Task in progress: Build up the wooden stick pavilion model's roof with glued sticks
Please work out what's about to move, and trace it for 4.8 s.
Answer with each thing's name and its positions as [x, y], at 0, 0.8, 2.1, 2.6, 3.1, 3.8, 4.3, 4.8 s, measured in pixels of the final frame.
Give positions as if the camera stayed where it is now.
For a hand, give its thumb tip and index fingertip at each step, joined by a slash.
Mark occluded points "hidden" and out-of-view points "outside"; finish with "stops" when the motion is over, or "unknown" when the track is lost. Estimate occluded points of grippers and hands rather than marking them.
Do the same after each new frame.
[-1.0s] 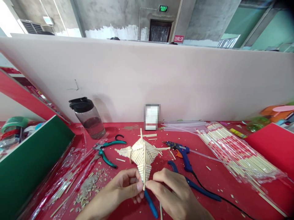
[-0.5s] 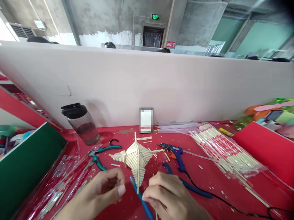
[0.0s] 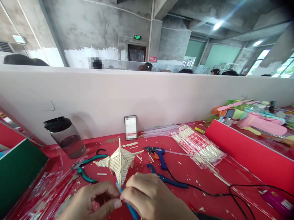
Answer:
left hand: [120, 200]/[117, 207] outside [123, 204]/[118, 211] [121, 200]/[117, 208] [109, 194]/[107, 199] [74, 187]/[73, 190] [79, 186]/[75, 189] [94, 182]/[92, 182]
right hand: [124, 200]/[126, 201] [128, 215]/[130, 219] [151, 200]/[148, 183] [148, 176]/[146, 167] [143, 172]/[146, 161] [76, 216]/[49, 207] outside [154, 182]/[157, 187]

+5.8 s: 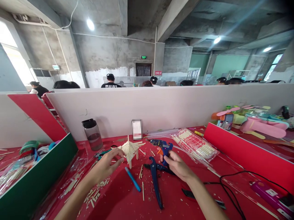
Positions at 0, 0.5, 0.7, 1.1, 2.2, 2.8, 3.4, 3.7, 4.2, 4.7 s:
blue hot glue gun: [164, 146] [161, 162] [153, 167] [152, 168] [152, 167] [152, 166] [150, 169] [150, 170] [160, 154] [165, 145]
right hand: [164, 156]/[162, 156] [155, 165]/[151, 170] [148, 170]/[149, 174] [147, 170]/[149, 177] [148, 169]/[148, 175] [148, 169]/[148, 173] [146, 171]/[148, 180] [147, 172]/[150, 183] [165, 168]/[161, 167] [165, 151]/[164, 151]

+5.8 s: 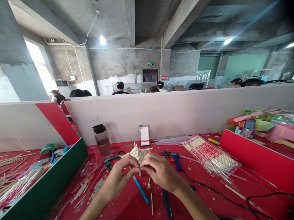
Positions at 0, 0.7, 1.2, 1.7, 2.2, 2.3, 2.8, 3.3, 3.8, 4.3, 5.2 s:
left hand: [139, 168]/[138, 170] [141, 166]/[141, 170] [137, 161]/[135, 167] [138, 163]/[135, 167] [138, 163]/[135, 167] [138, 163]/[135, 167] [138, 163]/[135, 167] [138, 164]/[135, 167] [138, 163]/[136, 167] [137, 162]/[135, 167] [133, 168]/[128, 178]
right hand: [142, 167]/[141, 170] [145, 166]/[144, 169] [147, 167]/[146, 170] [146, 168]/[145, 171] [146, 169]/[144, 172] [146, 169]/[144, 171] [146, 166]/[145, 168] [147, 165]/[147, 168] [145, 169]/[146, 168] [151, 168]/[151, 172] [154, 174]/[158, 179]

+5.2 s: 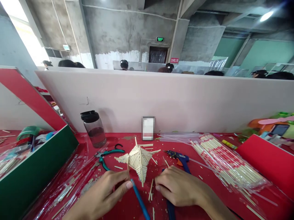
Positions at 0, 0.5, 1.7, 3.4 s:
left hand: [132, 183]/[124, 197] [125, 192]/[120, 199] [113, 161]/[112, 157] [88, 193]/[96, 189]
right hand: [159, 187]/[164, 194] [164, 206]/[160, 206] [154, 189]/[152, 176] [161, 191]/[170, 192]

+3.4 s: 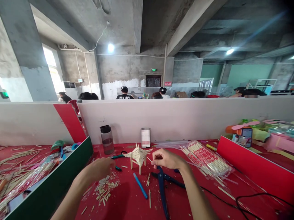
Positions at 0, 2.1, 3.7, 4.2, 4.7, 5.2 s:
left hand: [109, 171]/[113, 171] [102, 173]/[103, 173] [134, 157]/[133, 161] [118, 164]/[119, 163] [112, 165]/[110, 165] [128, 156]/[127, 155]
right hand: [151, 164]/[156, 166] [159, 160]/[159, 162] [148, 172]/[134, 162] [166, 140]/[165, 150] [155, 142]/[153, 142] [150, 152]/[150, 152]

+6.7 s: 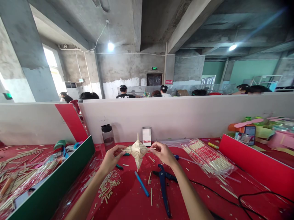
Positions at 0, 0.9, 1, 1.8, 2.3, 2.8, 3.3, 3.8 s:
left hand: [126, 151]/[126, 149] [126, 151]/[126, 148] [126, 152]/[126, 149] [135, 159]/[136, 154] [134, 158]/[135, 155] [134, 158]/[135, 155] [134, 157]/[134, 156] [131, 157]/[132, 155]
right hand: [151, 149]/[152, 150] [149, 153]/[151, 154] [148, 156]/[151, 157] [142, 152]/[142, 146] [139, 153]/[140, 151] [139, 153]/[140, 151] [143, 148]/[142, 144] [153, 152]/[153, 153]

